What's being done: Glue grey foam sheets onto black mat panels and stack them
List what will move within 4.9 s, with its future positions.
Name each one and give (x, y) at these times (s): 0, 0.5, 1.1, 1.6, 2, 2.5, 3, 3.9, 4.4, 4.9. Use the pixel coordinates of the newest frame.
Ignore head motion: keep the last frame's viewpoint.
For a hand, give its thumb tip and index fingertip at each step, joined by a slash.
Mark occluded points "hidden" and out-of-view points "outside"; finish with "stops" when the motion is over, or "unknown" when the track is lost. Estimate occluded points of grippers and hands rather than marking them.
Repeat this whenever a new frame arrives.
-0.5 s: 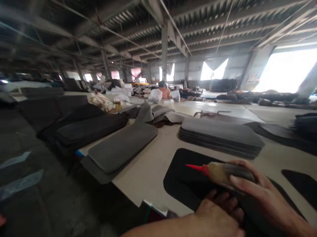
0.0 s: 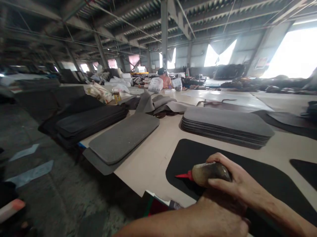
glue bottle with red nozzle: (208, 174) (202, 173) (199, 173) (196, 163) (197, 147) (202, 137) (241, 145) outside outside outside
left hand: (252, 221)/(240, 216) (250, 223)/(243, 222) (250, 222)/(245, 224) (249, 222)/(242, 220) (253, 223)/(248, 205) (240, 211)/(246, 201) (252, 225)/(249, 202) (210, 176)/(204, 160) (211, 179)/(203, 158) (211, 180)/(203, 158)
right hand: (211, 179)/(210, 167) (204, 176)/(203, 166) (202, 177)/(201, 171) (200, 166)/(196, 163) (201, 149)/(200, 147) (205, 140)/(204, 135) (245, 149)/(245, 141) outside outside outside

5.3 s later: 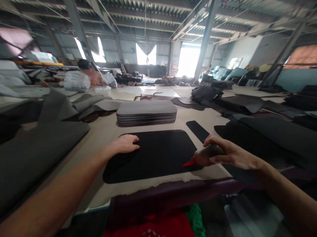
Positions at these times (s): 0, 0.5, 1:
glue bottle with red nozzle: (208, 156) (153, 157) (130, 157)
right hand: (209, 159)/(206, 149) (157, 160)/(155, 151) (134, 161)/(133, 154)

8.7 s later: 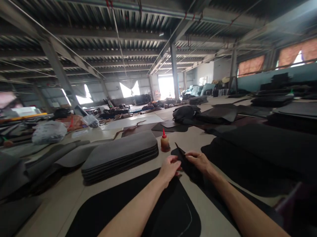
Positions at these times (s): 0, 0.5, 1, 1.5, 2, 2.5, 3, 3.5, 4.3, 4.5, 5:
left hand: (182, 160)/(180, 159) (186, 155)/(184, 156) (187, 155)/(183, 156) (184, 159)/(184, 159) (184, 158)/(184, 160) (184, 161)/(183, 161) (186, 159)/(184, 160) (184, 161)/(183, 161) stops
right hand: (187, 157)/(184, 157) (187, 157)/(185, 158) (187, 157)/(185, 160) (188, 160)/(186, 162) (189, 160)/(187, 162) (189, 161)/(187, 162) (189, 161)/(187, 163) (189, 160)/(187, 161) (190, 160)/(187, 162) (188, 159)/(186, 160) (189, 160)/(187, 163)

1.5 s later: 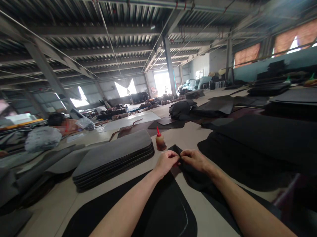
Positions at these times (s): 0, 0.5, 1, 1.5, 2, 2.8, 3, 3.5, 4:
left hand: (179, 157)/(179, 158) (179, 157)/(179, 158) (179, 160)/(178, 160) (181, 158)/(179, 159) (179, 160)/(178, 160) (179, 162)/(178, 161) (179, 160)/(178, 159) (179, 161)/(178, 160) (176, 151)/(173, 153)

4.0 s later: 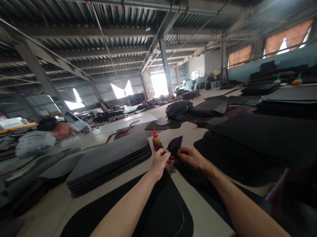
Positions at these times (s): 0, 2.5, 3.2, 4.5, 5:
long black fabric strip: (198, 181) (240, 202) (244, 203) (215, 153) (225, 191)
left hand: (172, 151)/(169, 153) (221, 207)/(219, 191) (220, 204)/(214, 178) (174, 144)/(181, 132) (211, 188)/(216, 173)

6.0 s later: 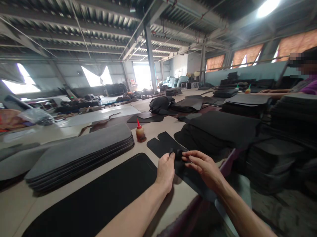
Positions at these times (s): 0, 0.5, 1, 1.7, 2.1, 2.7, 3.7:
long black fabric strip: (184, 167) (184, 167) (181, 167) (188, 172) (189, 173) (189, 176) (174, 154)
left hand: (176, 151)/(178, 157) (180, 152)/(179, 156) (180, 151)/(178, 157) (192, 159)/(179, 165) (191, 161)/(179, 163) (195, 167)/(183, 165) (131, 119)/(131, 127)
right hand: (189, 156)/(186, 155) (190, 161)/(187, 159) (184, 164)/(182, 160) (187, 158)/(184, 150) (186, 156)/(184, 157) (188, 161)/(183, 161) (219, 177)/(214, 179)

